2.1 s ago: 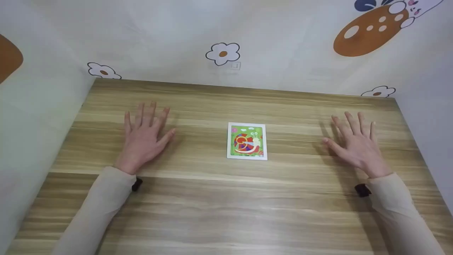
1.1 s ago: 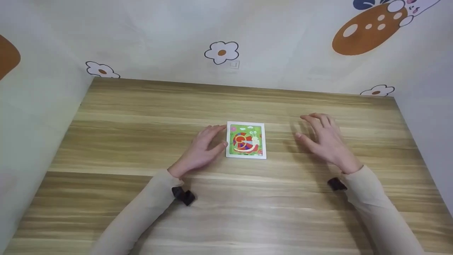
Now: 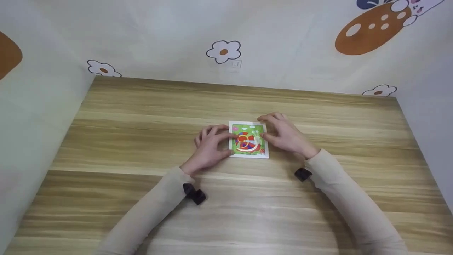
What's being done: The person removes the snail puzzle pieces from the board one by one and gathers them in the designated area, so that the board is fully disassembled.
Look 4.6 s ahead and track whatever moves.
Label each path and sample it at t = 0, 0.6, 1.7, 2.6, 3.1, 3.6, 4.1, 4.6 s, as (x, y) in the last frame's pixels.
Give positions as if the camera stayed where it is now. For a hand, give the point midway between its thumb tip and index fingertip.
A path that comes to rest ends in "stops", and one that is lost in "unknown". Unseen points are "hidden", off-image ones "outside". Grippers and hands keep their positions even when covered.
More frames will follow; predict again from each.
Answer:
right hand: (257, 129) (245, 130) (235, 130) (236, 128) (236, 129) (236, 129) (238, 127) (240, 126)

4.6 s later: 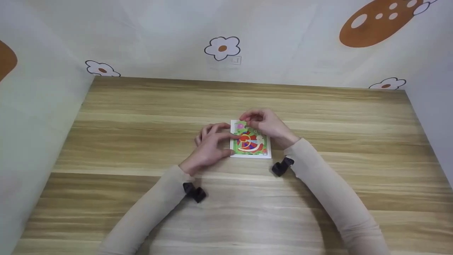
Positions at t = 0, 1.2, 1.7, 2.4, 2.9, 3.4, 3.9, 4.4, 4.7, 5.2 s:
green puzzle piece with pink flower: (242, 127) (263, 128) (276, 128) (289, 127) (295, 127) (298, 127) stops
right hand: (241, 124) (263, 126) (275, 125) (288, 124) (293, 125) (296, 124) (297, 123) (286, 121) (280, 122) (266, 124)

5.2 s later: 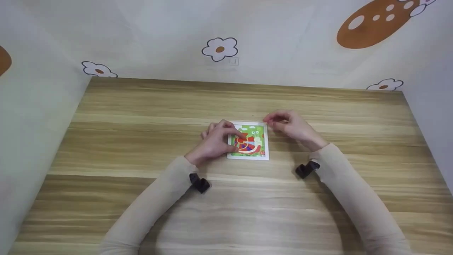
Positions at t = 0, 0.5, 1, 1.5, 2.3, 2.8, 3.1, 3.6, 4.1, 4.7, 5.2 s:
right hand: (264, 125) (252, 128) (245, 130) (243, 132) (246, 127) (247, 128) (248, 128) (248, 127) (248, 126) (249, 126) (257, 125)

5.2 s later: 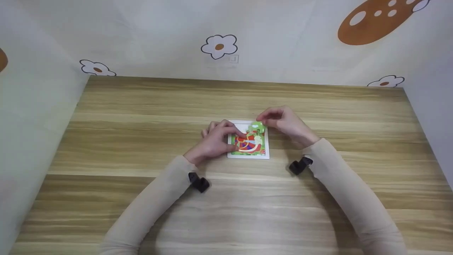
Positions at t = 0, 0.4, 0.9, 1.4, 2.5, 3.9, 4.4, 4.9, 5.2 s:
green puzzle piece with cloud and shell edge: (257, 127) (266, 127) (280, 127) (290, 127) (310, 128) stops
left hand: (239, 146) (239, 146) (239, 146) (239, 146) (239, 146) (240, 145) (247, 143) stops
right hand: (257, 123) (267, 124) (280, 123) (291, 124) (310, 123) (307, 123) (295, 121) (278, 122) (268, 124)

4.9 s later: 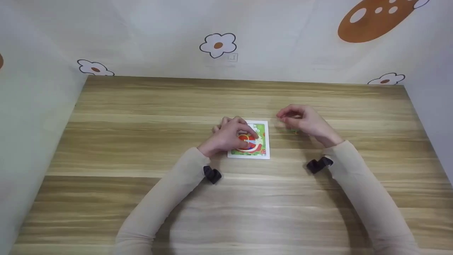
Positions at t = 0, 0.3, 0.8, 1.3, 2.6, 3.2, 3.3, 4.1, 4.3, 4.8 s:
green puzzle piece with snail eyes: (260, 129) (260, 129) (260, 129) (260, 130) (261, 129) (266, 128) (268, 128) (280, 128) (284, 128) (298, 127)
right hand: (278, 121) (268, 123) (257, 126) (255, 132) (260, 127) (267, 125) (268, 125) (279, 126) (284, 126) (298, 124)

